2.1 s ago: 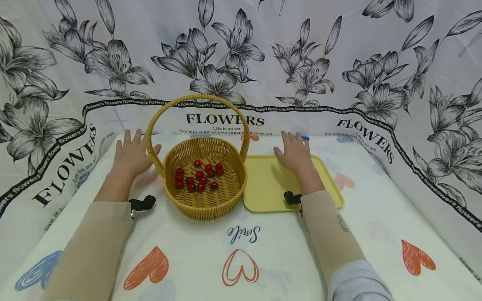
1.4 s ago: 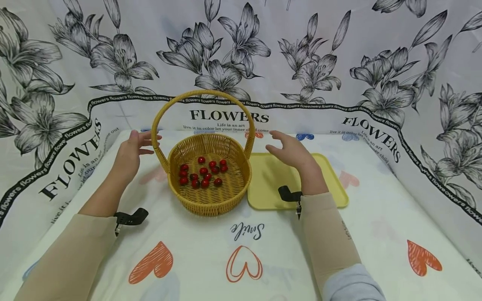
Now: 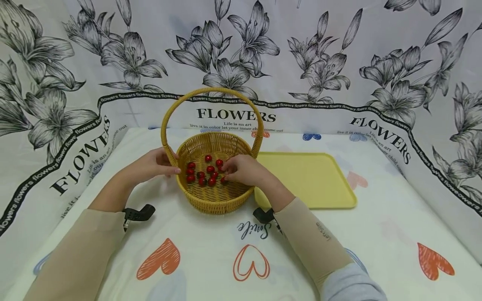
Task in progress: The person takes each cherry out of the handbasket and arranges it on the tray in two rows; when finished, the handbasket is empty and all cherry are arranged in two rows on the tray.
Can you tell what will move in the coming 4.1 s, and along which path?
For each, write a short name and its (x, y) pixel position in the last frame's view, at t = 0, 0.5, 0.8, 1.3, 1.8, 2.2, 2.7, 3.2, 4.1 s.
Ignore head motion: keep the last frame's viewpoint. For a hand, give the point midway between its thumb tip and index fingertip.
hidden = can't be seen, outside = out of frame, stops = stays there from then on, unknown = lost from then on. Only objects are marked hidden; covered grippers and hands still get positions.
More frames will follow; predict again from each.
red cherry: (224, 181) (225, 181) (223, 179) (233, 167) (265, 157) (276, 142) (264, 146) (263, 149) (260, 155)
right hand: (218, 176) (218, 185) (217, 181) (228, 170) (261, 161) (270, 145) (257, 146) (253, 156) (287, 152)

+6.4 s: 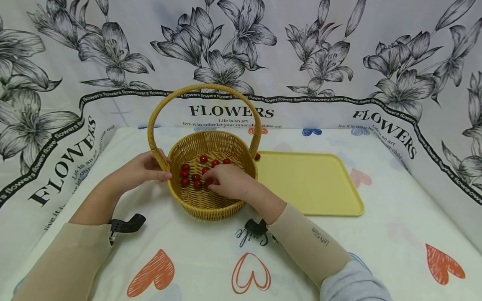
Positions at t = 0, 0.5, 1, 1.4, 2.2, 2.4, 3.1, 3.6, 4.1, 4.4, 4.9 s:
red cherry: (208, 183) (211, 187) (214, 189) (212, 187) (216, 161) (226, 151) (276, 121) (270, 135) (268, 152) stops
right hand: (200, 184) (205, 189) (206, 196) (204, 192) (207, 162) (218, 153) (269, 121) (265, 135) (264, 153) stops

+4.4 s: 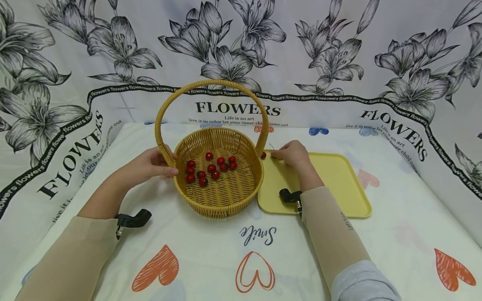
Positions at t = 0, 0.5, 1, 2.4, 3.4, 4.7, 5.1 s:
red cherry: (215, 175) (215, 175) (215, 175) (215, 175) (221, 184) (223, 169) (239, 153)
right hand: (270, 156) (272, 155) (279, 138) (212, 163) (212, 190) (220, 172) (237, 158)

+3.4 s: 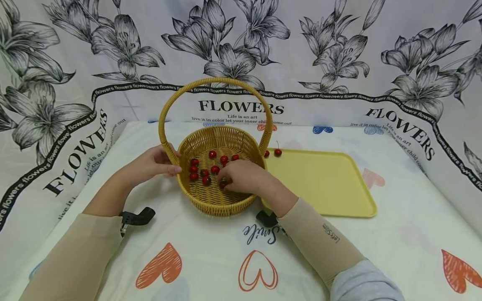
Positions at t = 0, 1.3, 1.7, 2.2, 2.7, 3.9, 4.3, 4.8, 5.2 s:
red cherry: (224, 183) (226, 167) (242, 152) (272, 134) (291, 126) (289, 153) stops
right hand: (215, 188) (223, 170) (240, 157) (271, 139) (289, 130) (287, 156) (289, 152) (285, 134) (274, 131)

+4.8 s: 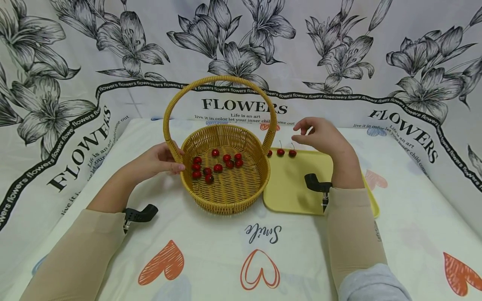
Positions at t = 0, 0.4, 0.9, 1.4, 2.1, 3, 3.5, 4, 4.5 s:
red cherry: (209, 179) (209, 179) (209, 179) (209, 179) (212, 188) (219, 185) (231, 159) (260, 142) (296, 129)
right hand: (289, 134) (279, 131) (241, 153) (207, 181) (204, 194) (212, 188) (227, 163) (258, 146) (291, 133)

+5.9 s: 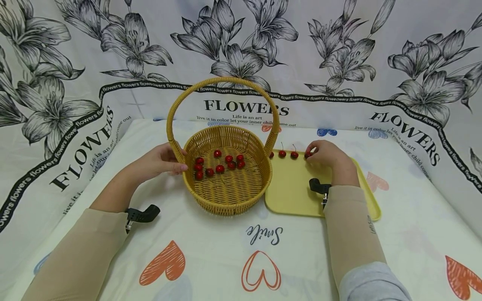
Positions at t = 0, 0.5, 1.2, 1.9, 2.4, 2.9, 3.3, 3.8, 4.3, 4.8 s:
right hand: (303, 158) (300, 157) (303, 157) (306, 150) (298, 134) (272, 140) (234, 162) (234, 164) (231, 176) (233, 179)

